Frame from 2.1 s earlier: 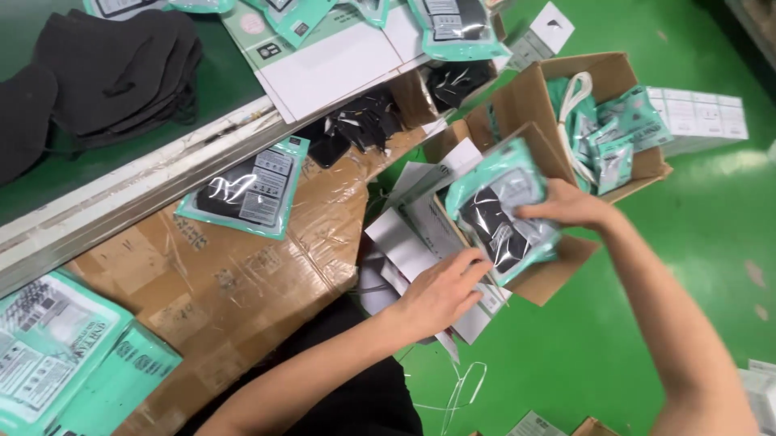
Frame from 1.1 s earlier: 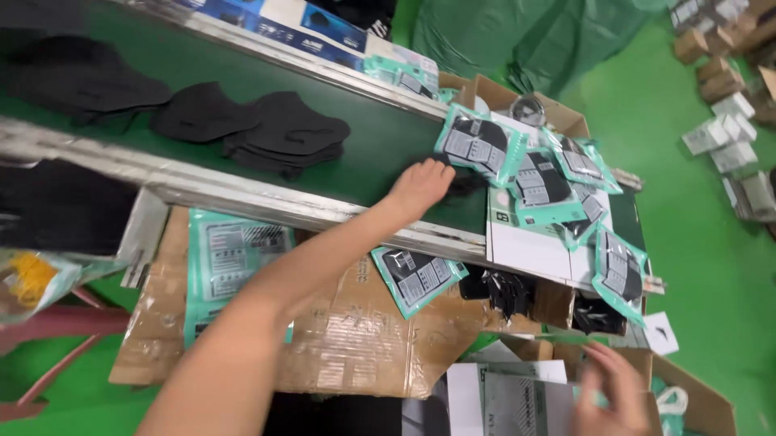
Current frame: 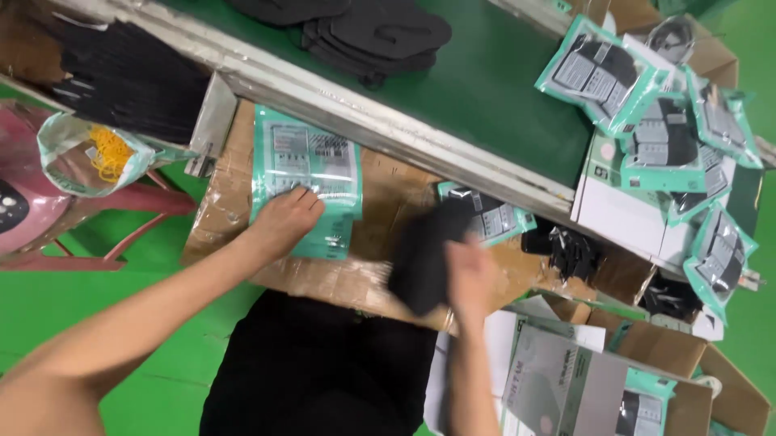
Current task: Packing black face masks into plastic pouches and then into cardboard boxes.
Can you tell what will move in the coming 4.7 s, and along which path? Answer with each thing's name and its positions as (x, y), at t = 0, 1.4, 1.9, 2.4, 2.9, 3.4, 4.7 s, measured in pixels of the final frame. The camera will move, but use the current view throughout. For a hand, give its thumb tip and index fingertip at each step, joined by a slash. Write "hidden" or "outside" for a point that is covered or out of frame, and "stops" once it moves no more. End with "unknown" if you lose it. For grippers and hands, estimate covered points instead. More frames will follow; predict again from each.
stack of black masks: (430, 257) (488, 236) (531, 307) (495, 304) (480, 306) (483, 260) (485, 264)
teal plastic pouch: (307, 167) (465, 228) (511, 294) (475, 294) (470, 299) (479, 256) (493, 251)
stack of black masks: hidden (327, 36) (327, 36) (327, 36) (327, 36) (327, 36) (475, 74)
left hand: (303, 221)/(315, 213) (460, 308)/(462, 291) (543, 297)/(549, 286) (512, 264)/(494, 272) (513, 278)/(511, 276) (434, 156)/(444, 116) (441, 52)/(449, 23)
right hand: (458, 250)/(464, 249) (476, 293)/(469, 293) (571, 325)/(584, 315) (567, 310)/(571, 295) (536, 302)/(532, 297) (532, 267)/(539, 263) (489, 106)/(542, 46)

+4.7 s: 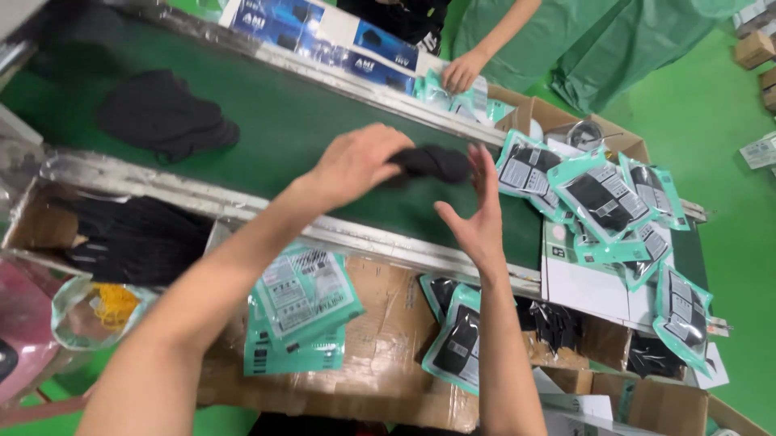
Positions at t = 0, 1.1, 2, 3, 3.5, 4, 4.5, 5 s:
stack of black masks: (430, 163) (416, 150) (356, 345) (424, 357) (422, 388) (413, 329) (411, 337) (411, 337)
teal plastic pouch: (303, 291) (303, 291) (338, 286) (425, 353) (437, 385) (416, 328) (411, 335) (411, 335)
white printed cardboard box: (594, 418) (594, 418) (594, 418) (594, 418) (594, 418) (594, 418) outside outside
left hand: (398, 162)/(401, 142) (383, 189)/(369, 134) (341, 330)/(343, 323) (487, 418)/(491, 396) (465, 354)/(465, 346) (486, 334)/(497, 299) outside outside/(656, 433)
right hand: (443, 199)/(474, 153) (432, 170)/(436, 155) (372, 338)/(383, 327) (485, 390)/(489, 375) (520, 375)/(518, 367) (508, 406)/(519, 395) outside outside

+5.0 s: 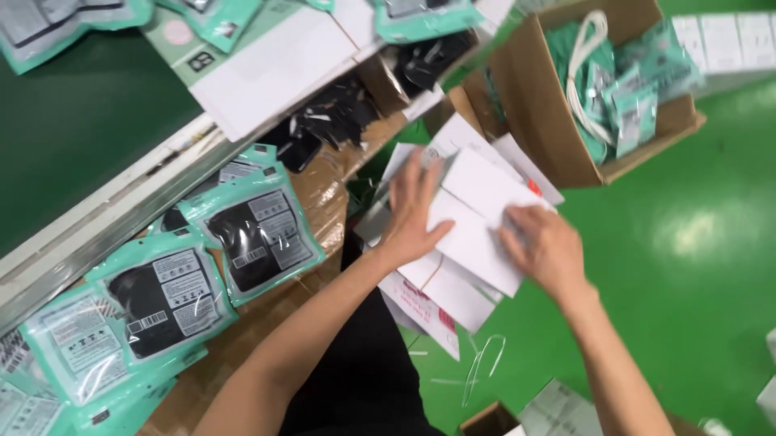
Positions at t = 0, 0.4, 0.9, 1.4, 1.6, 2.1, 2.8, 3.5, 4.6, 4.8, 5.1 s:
white printed cardboard box: (473, 218) (481, 207) (473, 214) (472, 222) (462, 215) (460, 214) (468, 219) (462, 224) (457, 225) stops
small black fabric scrap: hidden hidden (307, 120) (356, 131) (437, 208) (465, 209) (465, 209) (450, 223) (464, 186) stops
orange tape dispenser: (533, 188) (533, 188) (533, 188) (533, 188) (533, 188) (507, 188) (527, 229) (534, 236) (516, 243) (509, 239) (508, 240)
left hand: (453, 216)/(446, 172) (446, 220)/(452, 182) (435, 222)/(451, 192) (431, 224)/(441, 189) (429, 217)/(443, 188) (422, 208)/(438, 177) (436, 211)/(448, 182) (457, 236)/(462, 198) (425, 160)/(419, 168) (409, 177)/(397, 189) (410, 176)/(417, 150)
right hand: (521, 219)/(524, 207) (328, 143)/(325, 132) (309, 122)/(310, 117) (387, 132)/(381, 124) (460, 214)/(461, 201) (494, 222)/(509, 208) (566, 231)/(551, 244) (569, 242)/(549, 234) (548, 237)/(540, 239) (535, 231)/(532, 240) (536, 229)/(533, 236)

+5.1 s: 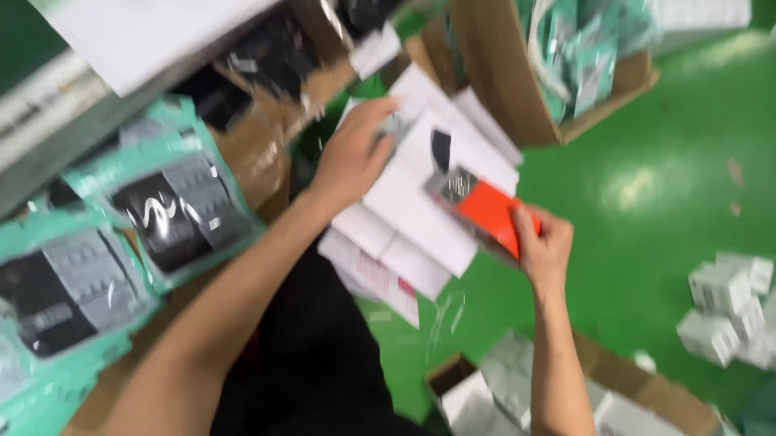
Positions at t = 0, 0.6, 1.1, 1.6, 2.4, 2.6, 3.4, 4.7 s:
white printed cardboard box: (430, 194) (430, 192) (431, 181) (426, 167) outside outside hidden hidden
small black fabric scrap: (441, 149) (433, 177) (432, 166) (432, 166) hidden hidden hidden hidden
orange tape dispenser: (487, 213) (493, 209) (494, 212) (502, 248) (732, 115) (505, 192) (485, 211) hidden
white printed cardboard box: hidden hidden hidden hidden (499, 180) (464, 185) (436, 126) (465, 199)
left hand: (384, 135)/(393, 104) (424, 195)/(461, 149) (423, 232)/(425, 128) (454, 273)/(476, 238) outside (439, 132)/(442, 109) (375, 224)/(365, 195) (424, 205)/(418, 138)
right hand: (518, 205)/(515, 213) (530, 208)/(524, 230) (534, 209)/(526, 215) (507, 244)/(530, 254) (734, 149)/(712, 121) (549, 203)/(534, 183) (471, 229)/(493, 227) (523, 203)/(532, 182)

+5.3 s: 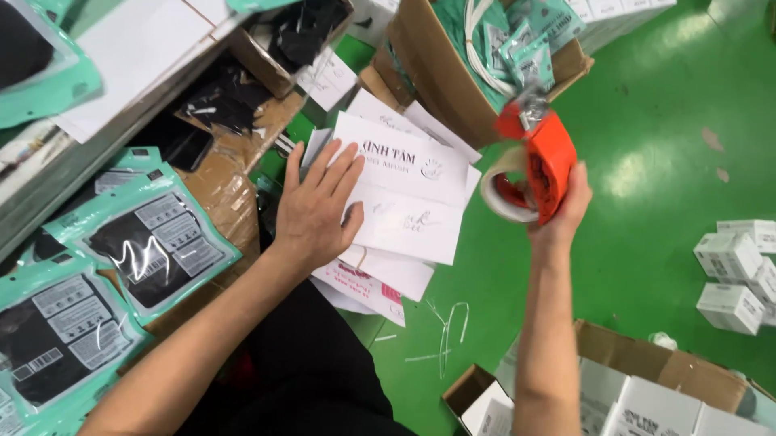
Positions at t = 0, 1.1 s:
orange tape dispenser: (537, 163) (411, 210)
white printed cardboard box: (398, 190) (374, 237)
left hand: (357, 206)/(357, 161) (321, 213)/(300, 193)
right hand: (567, 169)/(538, 164) (438, 206)/(444, 218)

